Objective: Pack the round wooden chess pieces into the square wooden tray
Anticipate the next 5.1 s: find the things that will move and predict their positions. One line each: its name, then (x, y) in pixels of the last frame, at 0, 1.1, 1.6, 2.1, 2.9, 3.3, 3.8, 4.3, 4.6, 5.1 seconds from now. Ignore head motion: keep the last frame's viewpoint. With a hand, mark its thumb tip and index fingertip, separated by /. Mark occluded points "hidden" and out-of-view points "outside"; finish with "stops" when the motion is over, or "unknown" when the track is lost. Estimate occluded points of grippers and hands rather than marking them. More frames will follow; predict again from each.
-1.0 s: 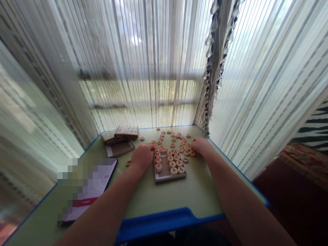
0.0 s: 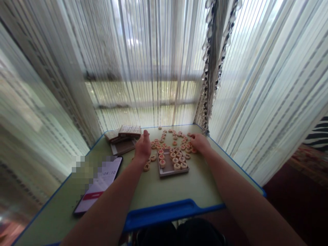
round wooden chess piece: hidden (183, 147) (180, 142) (176, 138) (162, 161) (163, 167) (166, 167) (165, 170) (164, 170) (164, 167)
left hand: (144, 130)/(151, 136) (147, 129)/(156, 141) (150, 130)/(156, 142) (148, 129)/(157, 141) (142, 127)/(152, 139) (145, 127)/(154, 140) (146, 127)/(155, 139) (154, 130)/(158, 142) (154, 131)/(156, 143) (159, 134)/(157, 145)
right hand: (192, 139)/(189, 136) (184, 148)/(181, 147) (180, 144)/(180, 142) (174, 138)/(174, 135) (165, 168)/(162, 164) (165, 175)/(161, 171) (164, 175)/(163, 171) (164, 172)/(167, 172) (165, 171)/(170, 175) (165, 171)/(165, 172)

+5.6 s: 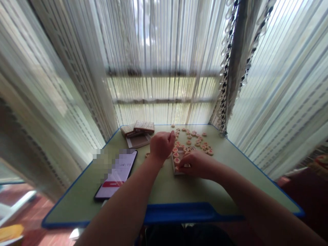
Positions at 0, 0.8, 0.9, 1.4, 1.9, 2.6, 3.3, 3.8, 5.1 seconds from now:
left hand: (174, 133)/(170, 143) (165, 130)/(165, 139) (165, 130)/(165, 140) (146, 123)/(157, 132) (156, 148)/(158, 147) (160, 150)/(160, 149) (168, 144)/(173, 142) (177, 144)/(180, 144) (175, 135)/(171, 144)
right hand: (180, 170)/(181, 173) (185, 167)/(178, 172) (187, 163)/(177, 168) (193, 139)/(191, 138) (195, 137)/(194, 138) (198, 136)/(197, 137) (193, 139)/(190, 141) (195, 136)/(191, 142) (194, 137)/(194, 147)

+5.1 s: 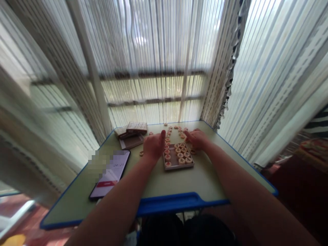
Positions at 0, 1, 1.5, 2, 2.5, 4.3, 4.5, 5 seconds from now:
round wooden chess piece: hidden (187, 140) (184, 136) (166, 159) (169, 164) hidden hidden hidden
right hand: (184, 133)/(186, 143) (187, 141)/(186, 141) (184, 137)/(183, 130) (170, 166)/(166, 162) (169, 166)/(170, 167) (202, 134)/(197, 130) (200, 133)/(196, 130) (195, 131)/(194, 129)

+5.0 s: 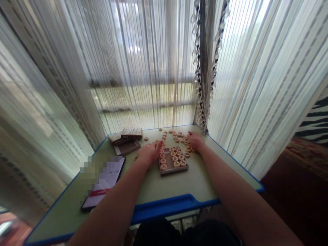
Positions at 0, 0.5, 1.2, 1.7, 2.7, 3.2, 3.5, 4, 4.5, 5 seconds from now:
round wooden chess piece: hidden hidden (184, 142) (183, 141) (170, 144) (169, 141) (166, 150) (166, 154) (166, 158) (168, 159)
right hand: (188, 135)/(187, 133) (183, 137)/(182, 135) (184, 140)/(185, 140) (185, 140)/(183, 139) (172, 147)/(169, 146) (170, 143)/(169, 137) (167, 154)/(166, 150) (167, 158)/(166, 154) (167, 161)/(167, 159) (167, 162)/(168, 159)

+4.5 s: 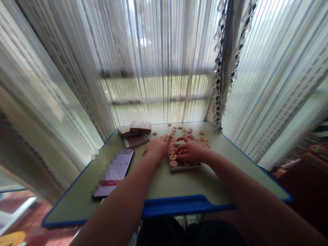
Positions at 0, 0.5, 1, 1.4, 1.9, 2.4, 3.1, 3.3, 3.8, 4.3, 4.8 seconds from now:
right hand: (177, 157)/(176, 155) (177, 158)/(178, 156) (178, 158)/(177, 156) (178, 158)/(178, 156) (178, 156)/(178, 155) (177, 157)/(178, 155) (177, 154)/(176, 153) (177, 153)/(176, 152) (175, 152)/(175, 151) (177, 151)/(176, 151) (177, 150)/(177, 152)

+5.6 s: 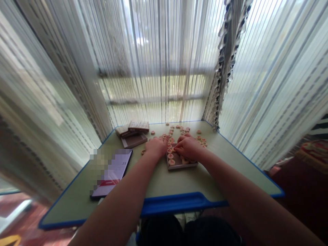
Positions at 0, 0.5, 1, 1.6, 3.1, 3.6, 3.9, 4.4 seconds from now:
left hand: (169, 136)/(163, 140) (170, 136)/(164, 139) (170, 136)/(164, 139) (170, 136)/(164, 139) (173, 138)/(168, 142) (179, 142)/(175, 146) (181, 152)/(178, 155) (182, 154)/(177, 156)
right hand: (175, 148)/(175, 151) (174, 148)/(176, 151) (174, 147)/(175, 149) (176, 147)/(175, 147) (182, 153)/(180, 153) (185, 151)/(182, 152) (186, 154)/(185, 150) (187, 152)/(186, 149)

